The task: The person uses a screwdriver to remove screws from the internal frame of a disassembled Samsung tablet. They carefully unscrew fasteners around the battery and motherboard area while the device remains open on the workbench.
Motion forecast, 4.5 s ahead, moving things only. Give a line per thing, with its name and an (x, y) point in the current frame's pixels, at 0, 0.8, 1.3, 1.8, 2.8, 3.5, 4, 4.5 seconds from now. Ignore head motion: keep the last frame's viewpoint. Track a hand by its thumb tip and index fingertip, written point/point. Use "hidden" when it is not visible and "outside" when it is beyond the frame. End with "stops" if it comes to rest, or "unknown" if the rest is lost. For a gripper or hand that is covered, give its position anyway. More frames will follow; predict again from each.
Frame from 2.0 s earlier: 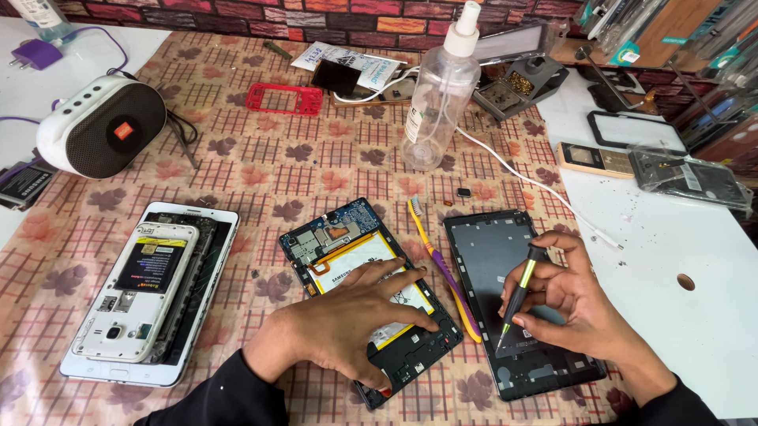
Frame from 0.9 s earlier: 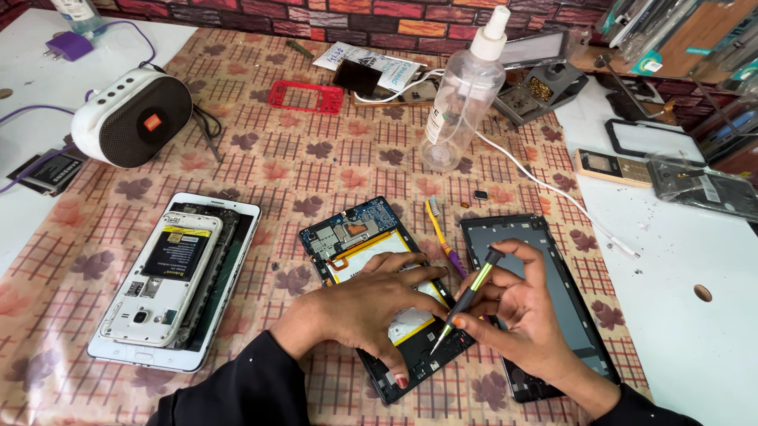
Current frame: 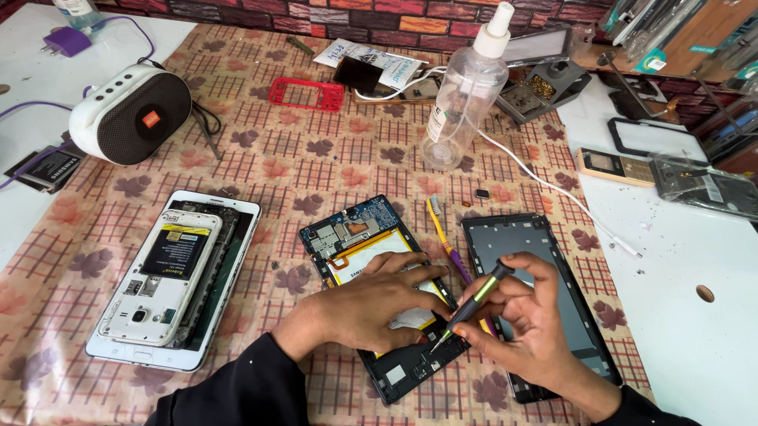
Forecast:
black and green precision screwdriver: (470, 305) (473, 317) (479, 328) (474, 328) (463, 338) (475, 347) (460, 330) (457, 340)
left hand: (420, 351)/(450, 318) (415, 368)/(454, 308) (416, 370)/(458, 315) (407, 376)/(452, 315) (386, 403)/(452, 323) (383, 398)/(452, 322) (383, 397)/(446, 322) (378, 389)/(447, 324)
right hand: (464, 331)/(502, 262) (461, 341)/(509, 282) (470, 346)/(526, 298) (468, 347)/(514, 302) (454, 353)/(494, 308) (448, 362)/(509, 327) (458, 354)/(480, 319) (451, 358)/(485, 319)

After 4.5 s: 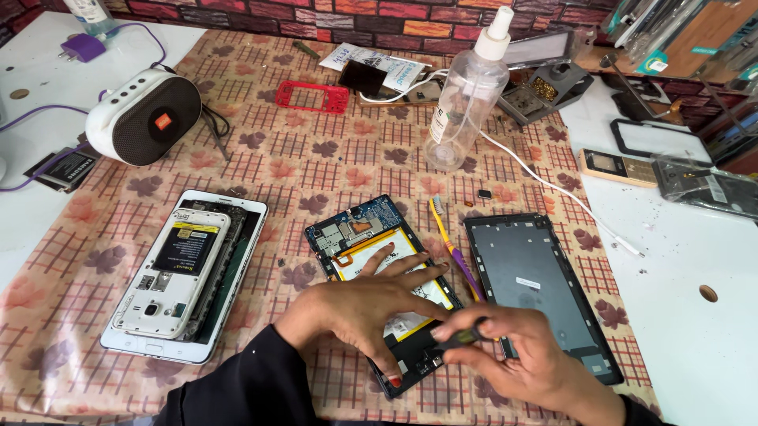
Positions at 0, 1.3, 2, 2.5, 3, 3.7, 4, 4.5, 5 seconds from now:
black and green precision screwdriver: (459, 338) (574, 308) (573, 306) (448, 325) (440, 328) (442, 330) (442, 331) (437, 358) (418, 353)
left hand: (381, 387)/(450, 323) (371, 374)/(439, 327) (373, 368)/(439, 322) (386, 368)/(441, 321) (392, 367)/(447, 320) stops
right hand: (454, 357)/(487, 317) (561, 333)/(615, 269) (559, 327)/(616, 266) (444, 356)/(475, 271) (434, 358)/(467, 275) (434, 360)/(469, 281) (437, 358)/(472, 281) (425, 380)/(463, 331) (427, 377)/(433, 337)

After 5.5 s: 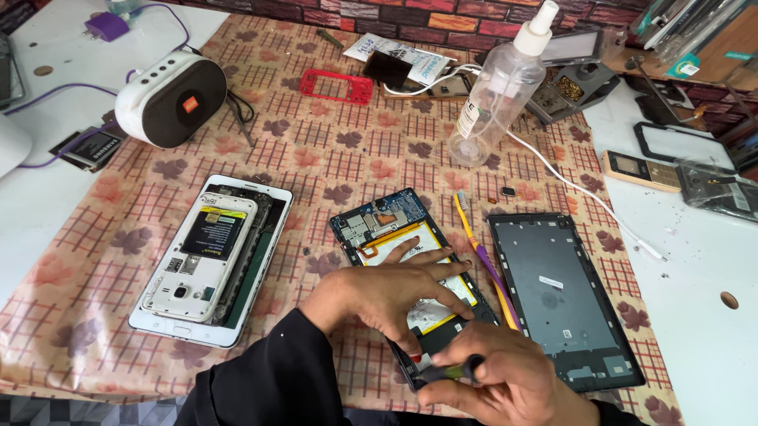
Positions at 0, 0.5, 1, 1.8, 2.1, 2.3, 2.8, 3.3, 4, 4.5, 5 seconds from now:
black and green precision screwdriver: (450, 372) (431, 379) (433, 348) (437, 352) (492, 304) (569, 292) (589, 283) (588, 282) (427, 293) stops
left hand: (401, 362)/(466, 319) (394, 360)/(466, 319) (403, 361)/(462, 317) (399, 346)/(458, 305) (394, 346)/(455, 307) (391, 345)/(454, 304) (379, 343)/(444, 303) (381, 345)/(445, 303) (393, 334)/(429, 285) stops
right hand: (431, 395)/(474, 354) (433, 399)/(458, 380) (416, 383)/(452, 330) (420, 375)/(451, 325) (492, 326)/(527, 256) (565, 303)/(610, 238) (584, 296)/(632, 246) (584, 294)/(633, 239) (423, 313)/(449, 237) stops

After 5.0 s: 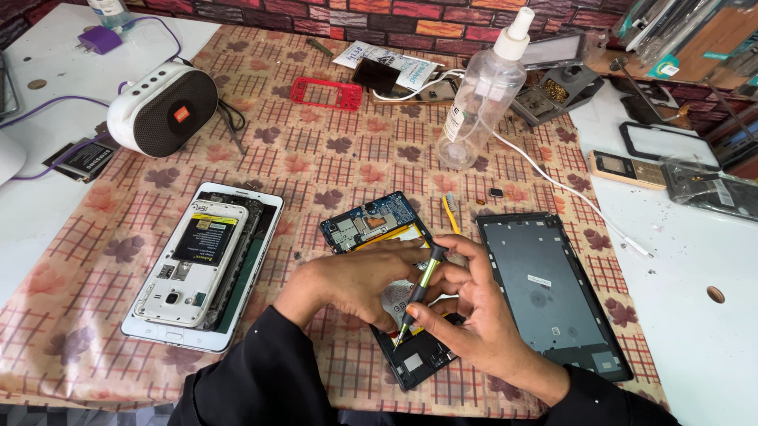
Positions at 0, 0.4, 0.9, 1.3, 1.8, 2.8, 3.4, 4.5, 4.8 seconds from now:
black and green precision screwdriver: (419, 293) (419, 293) (420, 291) (422, 292) (420, 294) (421, 296) (411, 340) (402, 334) (404, 347)
left hand: (388, 337)/(420, 287) (388, 337)/(419, 286) (386, 338)/(418, 290) (387, 339)/(419, 292) (387, 338)/(420, 286) (387, 339)/(423, 287) (395, 336)/(438, 293) (395, 332)/(436, 291) (376, 340)/(430, 291)
right hand: (414, 314)/(438, 238) (414, 313)/(437, 239) (416, 310)/(440, 237) (416, 312)/(442, 237) (414, 313)/(440, 238) (416, 315)/(442, 239) (418, 358)/(429, 322) (404, 362)/(421, 324) (401, 367)/(415, 335)

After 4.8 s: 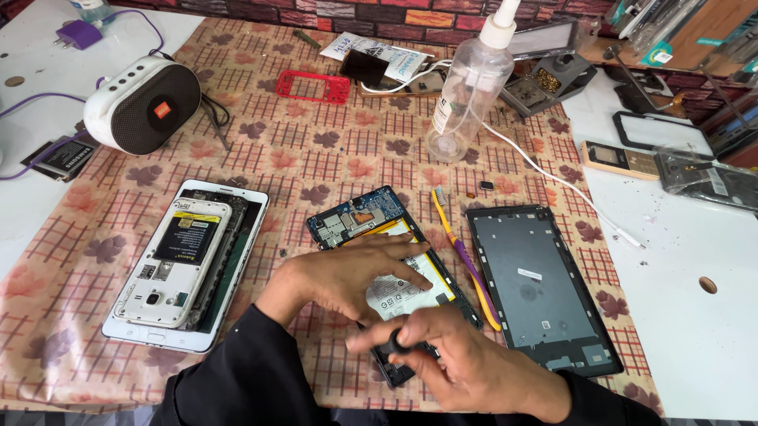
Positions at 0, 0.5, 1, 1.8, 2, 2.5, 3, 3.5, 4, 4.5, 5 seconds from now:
black and green precision screwdriver: (394, 343) (405, 332) (459, 282) (564, 292) (567, 290) (567, 278) (460, 297) (466, 293) (566, 279) (557, 289) (557, 288)
left hand: (369, 335)/(424, 285) (367, 345)/(433, 286) (369, 350)/(435, 292) (387, 352)/(436, 294) (394, 349)/(437, 296) (415, 339)/(439, 299) stops
right hand: (393, 363)/(405, 331) (392, 353)/(422, 305) (458, 303)/(485, 231) (565, 310)/(583, 239) (563, 307)/(583, 235) (563, 297)/(590, 226) (452, 321)/(468, 238) (463, 313)/(481, 234) (568, 296)/(584, 228) (561, 302)/(569, 236) (559, 302)/(567, 233)

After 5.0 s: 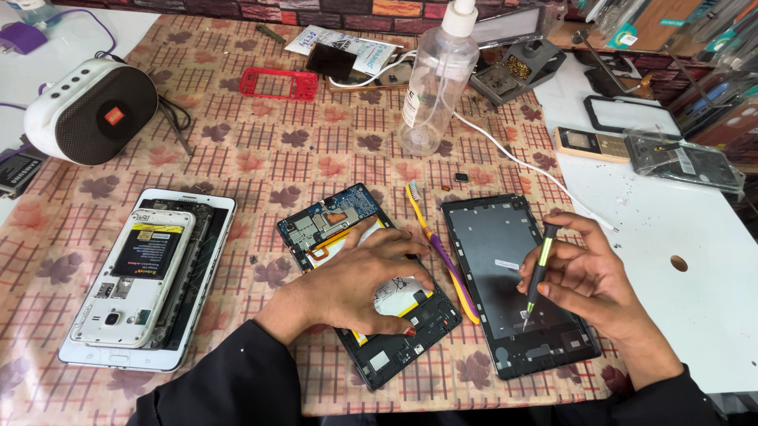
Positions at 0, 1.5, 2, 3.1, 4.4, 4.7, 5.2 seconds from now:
black and green precision screwdriver: (538, 275) (449, 284) (450, 283) (460, 316) (456, 321) (459, 325) (464, 330)
right hand: (540, 287)/(545, 219) (449, 296)/(461, 225) (450, 296)/(463, 226) (449, 336)/(484, 290) (446, 349)/(482, 306) (450, 355)/(483, 307) (448, 350)/(489, 301)

